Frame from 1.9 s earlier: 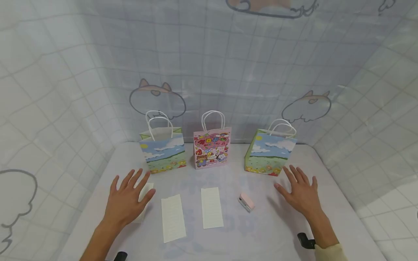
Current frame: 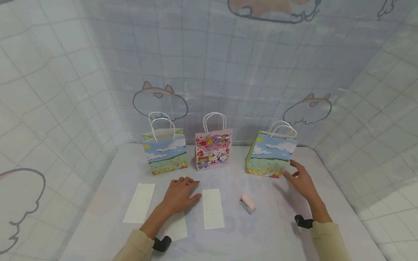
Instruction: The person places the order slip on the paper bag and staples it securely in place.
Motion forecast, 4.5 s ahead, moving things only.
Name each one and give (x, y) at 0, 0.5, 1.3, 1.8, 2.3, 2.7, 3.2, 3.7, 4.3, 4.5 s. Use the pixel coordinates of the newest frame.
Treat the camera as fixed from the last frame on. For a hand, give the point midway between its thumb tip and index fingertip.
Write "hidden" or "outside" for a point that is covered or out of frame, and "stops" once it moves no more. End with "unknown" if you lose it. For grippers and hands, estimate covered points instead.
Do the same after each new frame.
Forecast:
landscape-print paper bag: (270, 154) (270, 154) (270, 154) (270, 154) (270, 155) (269, 156) (269, 158) (266, 159) (261, 162) (260, 163)
left hand: (194, 191) (200, 192) (202, 196) stops
right hand: (283, 166) (282, 159) (278, 158) (277, 159) (275, 161) (276, 161) (275, 162) (272, 163) (267, 166) (265, 167)

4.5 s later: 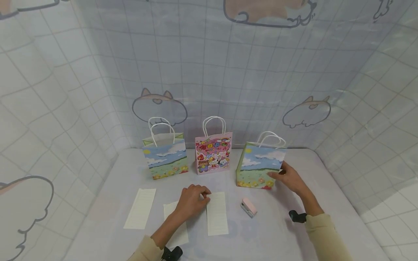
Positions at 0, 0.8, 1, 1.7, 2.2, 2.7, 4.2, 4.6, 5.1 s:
landscape-print paper bag: (260, 166) (250, 172) (247, 173) (240, 176) (237, 177) (233, 179) (221, 183) (219, 186) (218, 188)
white order slip: (217, 213) (219, 213) (219, 212) (221, 208) (222, 203) (224, 199) (224, 188) (221, 188) (219, 188)
left hand: (205, 199) (208, 199) (208, 199) (210, 198) (210, 197) (212, 195) (210, 186) (208, 185) (206, 181)
right hand: (266, 169) (256, 174) (253, 176) (246, 176) (242, 177) (240, 178) (228, 182) (226, 184) (224, 187)

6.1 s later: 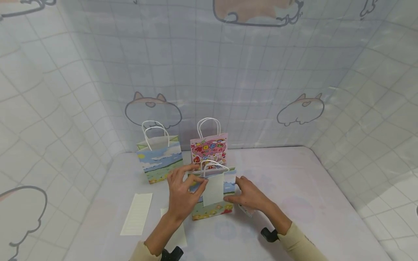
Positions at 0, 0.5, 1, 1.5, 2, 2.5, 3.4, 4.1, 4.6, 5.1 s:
right hand: (219, 192) (219, 192) (219, 192) (219, 193) (219, 192) (221, 174) (215, 177) stops

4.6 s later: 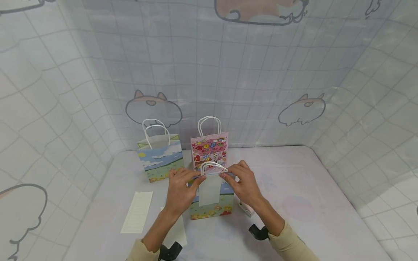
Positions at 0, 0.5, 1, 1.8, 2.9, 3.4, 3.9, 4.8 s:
right hand: (215, 177) (216, 178) (216, 177) (232, 189) (244, 202) (241, 205) (241, 207) (237, 216)

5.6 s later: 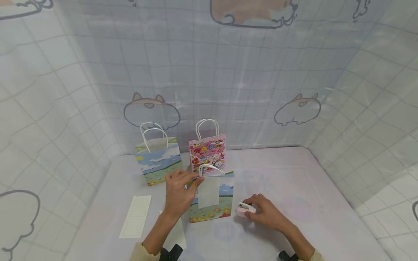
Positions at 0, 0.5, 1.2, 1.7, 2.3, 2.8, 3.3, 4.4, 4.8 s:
small pink stapler: (246, 210) (248, 202) (252, 193) (252, 184) (247, 171) (236, 161) (226, 163) (216, 170) (215, 172)
right hand: (238, 211) (237, 202) (241, 193) (242, 184) (239, 171) (230, 161) (220, 162) (204, 172) (204, 176)

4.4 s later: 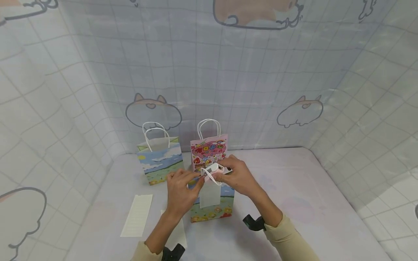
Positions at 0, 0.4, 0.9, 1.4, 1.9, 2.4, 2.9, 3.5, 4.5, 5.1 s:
right hand: (205, 173) (205, 176) (203, 176) (203, 175) (204, 180) stops

